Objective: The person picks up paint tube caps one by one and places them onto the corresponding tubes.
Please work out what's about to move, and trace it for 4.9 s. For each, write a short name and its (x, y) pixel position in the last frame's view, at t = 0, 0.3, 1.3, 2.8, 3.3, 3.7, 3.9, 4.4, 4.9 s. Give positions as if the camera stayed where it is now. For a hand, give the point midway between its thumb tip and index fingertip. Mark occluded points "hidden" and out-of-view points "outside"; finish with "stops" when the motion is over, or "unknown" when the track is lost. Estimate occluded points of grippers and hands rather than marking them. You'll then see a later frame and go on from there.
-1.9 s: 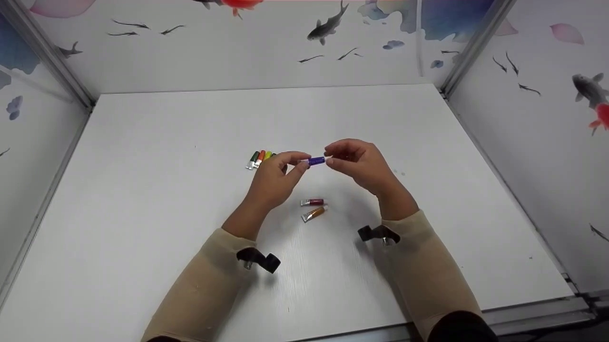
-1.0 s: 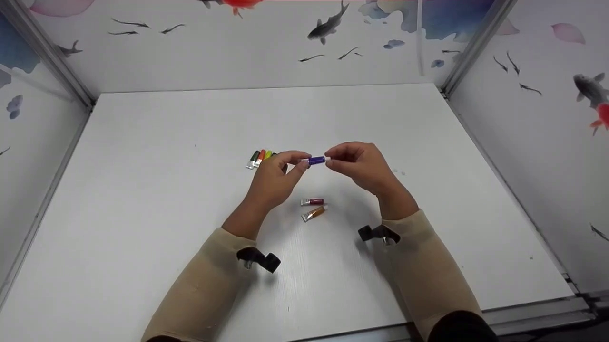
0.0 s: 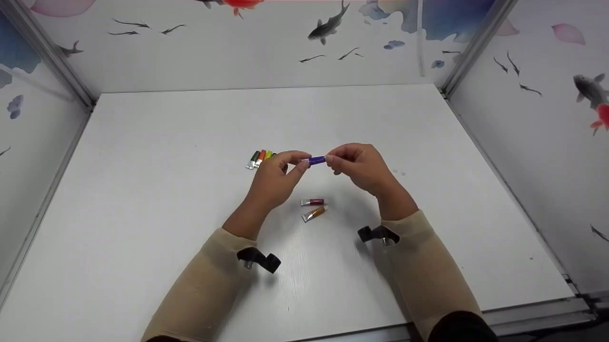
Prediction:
purple paint tube: (315, 161) (315, 160) (315, 161) (314, 166) (314, 173) (314, 180) (314, 183) (314, 188) (314, 191)
small white tube cap: (327, 158) (327, 159) (328, 157) (327, 163) (327, 171) (326, 179) (326, 182) (326, 188) (325, 192)
left hand: (315, 162) (315, 162) (316, 163) (316, 170) (316, 176) (315, 182) (316, 185) (317, 191) (315, 194)
right hand: (331, 162) (331, 162) (332, 160) (335, 158) (339, 155) (345, 151) (345, 151) (349, 149) (357, 146)

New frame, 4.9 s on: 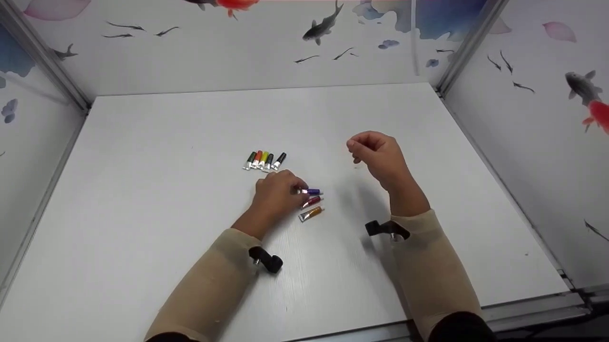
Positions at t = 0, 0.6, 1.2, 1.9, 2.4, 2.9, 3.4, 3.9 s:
left hand: (312, 194) (312, 195) (313, 195) (312, 188) (307, 178) (297, 167) (290, 163) (289, 161)
right hand: (352, 146) (365, 145) (379, 142) (390, 143) (392, 145) (392, 146) (387, 153) (383, 161)

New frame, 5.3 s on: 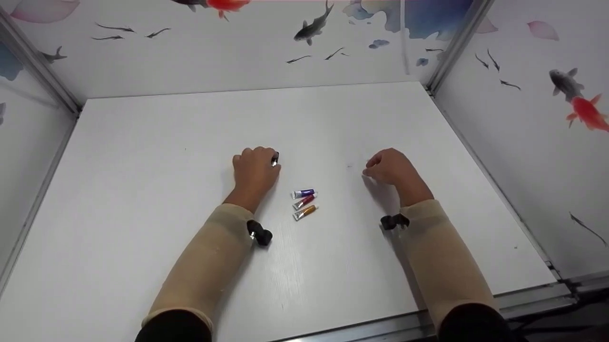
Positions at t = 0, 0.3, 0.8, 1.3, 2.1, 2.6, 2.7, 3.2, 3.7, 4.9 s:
black paint tube: (275, 159) (276, 159) (276, 158) (277, 159) (280, 158) (284, 154) (285, 153) (287, 152) (291, 152) (298, 151)
small white tube cap: hidden hidden hidden hidden (364, 168) (359, 165) (358, 163) (353, 156) (349, 151) (337, 147)
left hand: (282, 162) (282, 161) (280, 161) (280, 161) (285, 160) (288, 156) (289, 155) (290, 153) (293, 153) (300, 152)
right hand: (370, 172) (370, 172) (370, 174) (369, 174) (369, 170) (365, 164) (364, 163) (358, 158) (354, 155) (341, 150)

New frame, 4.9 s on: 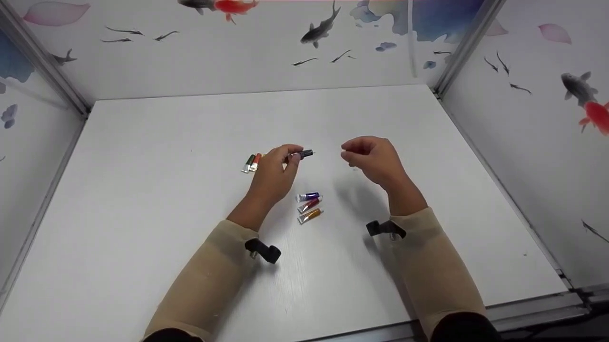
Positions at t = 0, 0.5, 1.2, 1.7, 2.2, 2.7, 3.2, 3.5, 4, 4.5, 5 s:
black paint tube: (304, 154) (307, 154) (310, 155) (312, 155) (314, 156) stops
small white tube cap: (343, 150) (338, 150) (336, 152) (335, 153) (332, 154) (329, 155) stops
left hand: (306, 155) (309, 155) (311, 156) (313, 157) (315, 158) stops
right hand: (346, 153) (342, 154) (338, 154) (338, 156) (335, 156) (333, 157) stops

